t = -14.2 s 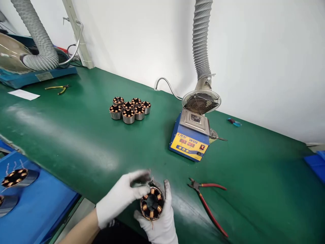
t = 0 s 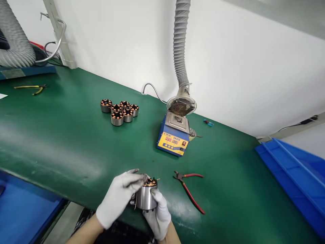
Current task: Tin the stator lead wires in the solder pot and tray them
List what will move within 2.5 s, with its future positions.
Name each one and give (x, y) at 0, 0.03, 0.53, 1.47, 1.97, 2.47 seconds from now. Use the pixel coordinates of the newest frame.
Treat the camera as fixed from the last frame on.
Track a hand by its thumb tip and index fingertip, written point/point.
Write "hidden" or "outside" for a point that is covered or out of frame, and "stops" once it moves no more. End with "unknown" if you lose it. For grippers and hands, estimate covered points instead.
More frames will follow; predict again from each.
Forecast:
left hand: (145, 183)/(147, 177) (145, 176)/(146, 175) (148, 175)/(148, 171) (146, 174)/(149, 174) (144, 175)/(140, 183) (146, 173)/(142, 175)
right hand: (152, 190)/(145, 178) (152, 190)/(143, 180) (153, 184)/(139, 185) (132, 207)/(151, 173) (128, 206)/(144, 179) (128, 205)/(146, 180)

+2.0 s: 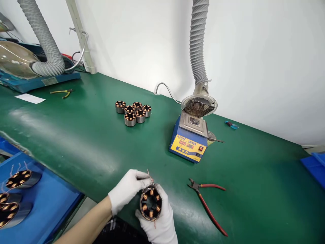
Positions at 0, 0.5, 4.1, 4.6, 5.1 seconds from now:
copper-wound steel stator: (151, 203) (151, 203) (218, 108) (199, 144) (196, 169)
left hand: (154, 182)/(150, 189) (156, 181)/(152, 181) unknown
right hand: (137, 211)/(155, 184) (137, 210)/(156, 186) (216, 100)/(218, 102) (199, 147)/(199, 142) (197, 172)/(200, 161)

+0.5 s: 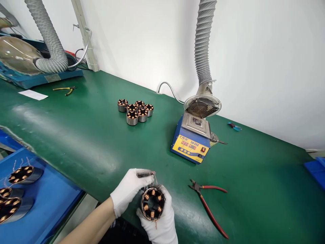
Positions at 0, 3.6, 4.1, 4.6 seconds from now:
copper-wound steel stator: (153, 203) (223, 109) (203, 145) (200, 171)
right hand: (138, 209)/(158, 186) (221, 101)/(223, 103) (202, 149)/(204, 143) (200, 174)/(205, 163)

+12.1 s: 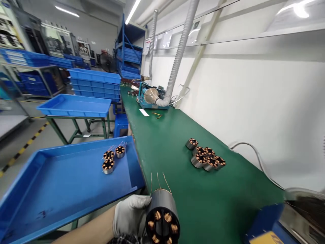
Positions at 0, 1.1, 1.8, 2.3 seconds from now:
copper-wound steel stator: (162, 218) (93, 165) hidden hidden
copper-wound steel stator: (198, 161) (198, 161) (200, 164) outside
left hand: (150, 203)/(166, 213) (92, 166)/(95, 163) (202, 172)/(200, 167) outside

